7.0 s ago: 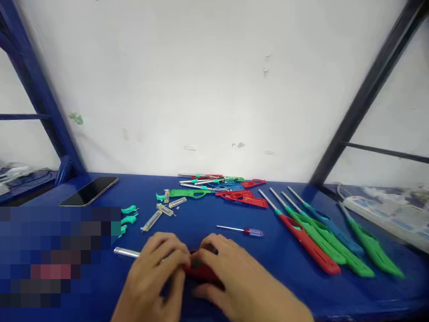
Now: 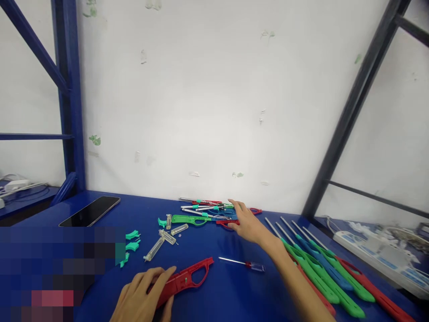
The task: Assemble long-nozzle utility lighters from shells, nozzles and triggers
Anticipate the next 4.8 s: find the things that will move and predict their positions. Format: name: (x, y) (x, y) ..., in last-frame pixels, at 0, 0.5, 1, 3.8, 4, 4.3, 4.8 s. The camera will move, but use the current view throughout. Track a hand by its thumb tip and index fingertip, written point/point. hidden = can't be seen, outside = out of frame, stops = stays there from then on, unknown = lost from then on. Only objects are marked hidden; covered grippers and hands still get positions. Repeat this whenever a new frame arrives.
red lighter shell half: hidden hidden (190, 278) (182, 261) stops
red lighter shell half: (228, 224) (227, 229) (223, 240) (212, 285) stops
metal nozzle with teal collar and wires: hidden hidden hidden (190, 229) (179, 264) (174, 284) (168, 285)
right hand: (228, 224)/(226, 206) (232, 236)/(231, 230) (226, 245)/(224, 239) (200, 225)/(204, 234) (187, 251)/(192, 259) (182, 272)/(193, 280) (195, 291)/(185, 277)

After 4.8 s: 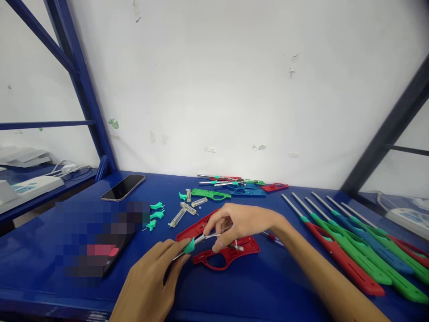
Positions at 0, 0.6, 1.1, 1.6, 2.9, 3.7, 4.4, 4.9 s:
red lighter shell half: (229, 252) (229, 252) (229, 252) (229, 252) (214, 265) (233, 262) (234, 267) (233, 268)
metal nozzle with teal collar and wires: (188, 248) (184, 252) (185, 268) stops
left hand: (186, 252)/(192, 243) (184, 253)/(188, 252) (187, 268)/(195, 257) (185, 273)/(201, 262) (186, 275)/(201, 264) (183, 275)/(201, 262) (199, 268)/(206, 270) (200, 268)/(212, 262)
right hand: (214, 255)/(204, 243) (206, 250)/(205, 250) (209, 263)/(211, 256) (210, 269)/(212, 262) (216, 299)/(210, 260) (243, 262)/(235, 234) (244, 265)/(241, 270) (247, 264)/(240, 272)

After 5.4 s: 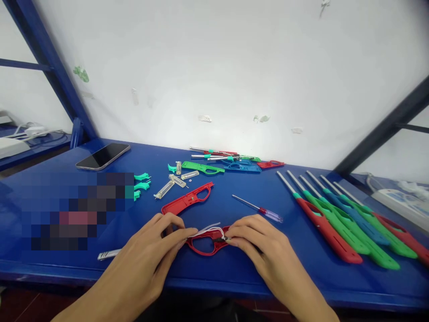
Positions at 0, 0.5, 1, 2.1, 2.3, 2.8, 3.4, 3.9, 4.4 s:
left hand: (182, 240)/(200, 230) (178, 239)/(201, 236) (169, 242)/(203, 230) (166, 246)/(204, 230) (166, 244)/(203, 226) (167, 246)/(204, 232) (160, 249)/(205, 229) (163, 248)/(207, 230) (166, 245)/(203, 233)
right hand: (232, 239)/(224, 244) (233, 241)/(220, 239) (229, 243)/(223, 233) (226, 241)/(220, 242) (232, 241)/(223, 240) (231, 242)/(224, 241) (229, 241)/(221, 241) stops

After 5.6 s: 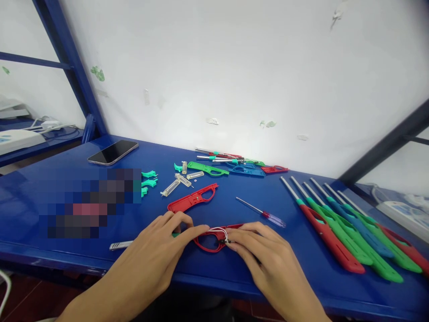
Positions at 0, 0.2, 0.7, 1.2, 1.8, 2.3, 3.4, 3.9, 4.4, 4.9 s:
metal nozzle with teal collar and wires: (175, 235) (175, 236) (176, 236) (176, 236) (176, 236) (175, 237) (165, 241) (165, 242) (157, 243) (157, 243)
left hand: (173, 240)/(209, 227) (173, 240)/(213, 229) (174, 239)/(211, 232) (176, 238)/(213, 228) (174, 240)/(212, 232) (175, 238)/(211, 234) (180, 238)/(207, 235) (175, 244)/(207, 239) (154, 227)/(181, 222) (157, 219)/(174, 207)
right hand: (233, 241)/(223, 240) (233, 241)/(221, 238) (241, 239)/(224, 236) (237, 246)/(223, 234) (235, 246)/(225, 220) (232, 249)/(220, 234) (199, 197)/(190, 192) (178, 207)/(179, 205) (204, 175)/(197, 175) (195, 180)/(194, 172)

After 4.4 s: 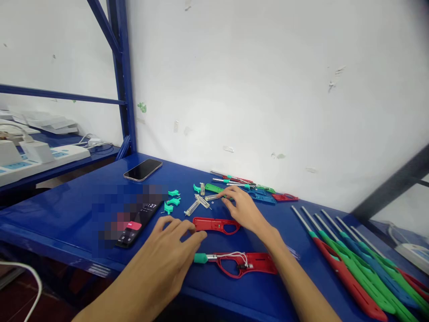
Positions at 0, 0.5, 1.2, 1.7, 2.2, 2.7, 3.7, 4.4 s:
teal plastic trigger: (168, 209) (168, 209) (168, 209) (168, 210) (172, 214) (178, 223) (209, 248) (234, 256)
left hand: (186, 244)/(207, 242) (189, 236)/(201, 227) (187, 230)/(193, 226) (157, 217)/(168, 207) (169, 220)/(177, 218) (172, 224)/(187, 215) (217, 254)/(219, 241) (234, 246)/(243, 248)
right hand: (223, 198)/(216, 197) (213, 202)/(213, 194) (211, 201)/(211, 196) (213, 200)/(215, 196) (211, 203)/(213, 199) (210, 203)/(213, 199) (244, 263)/(243, 267) (247, 261)/(245, 268)

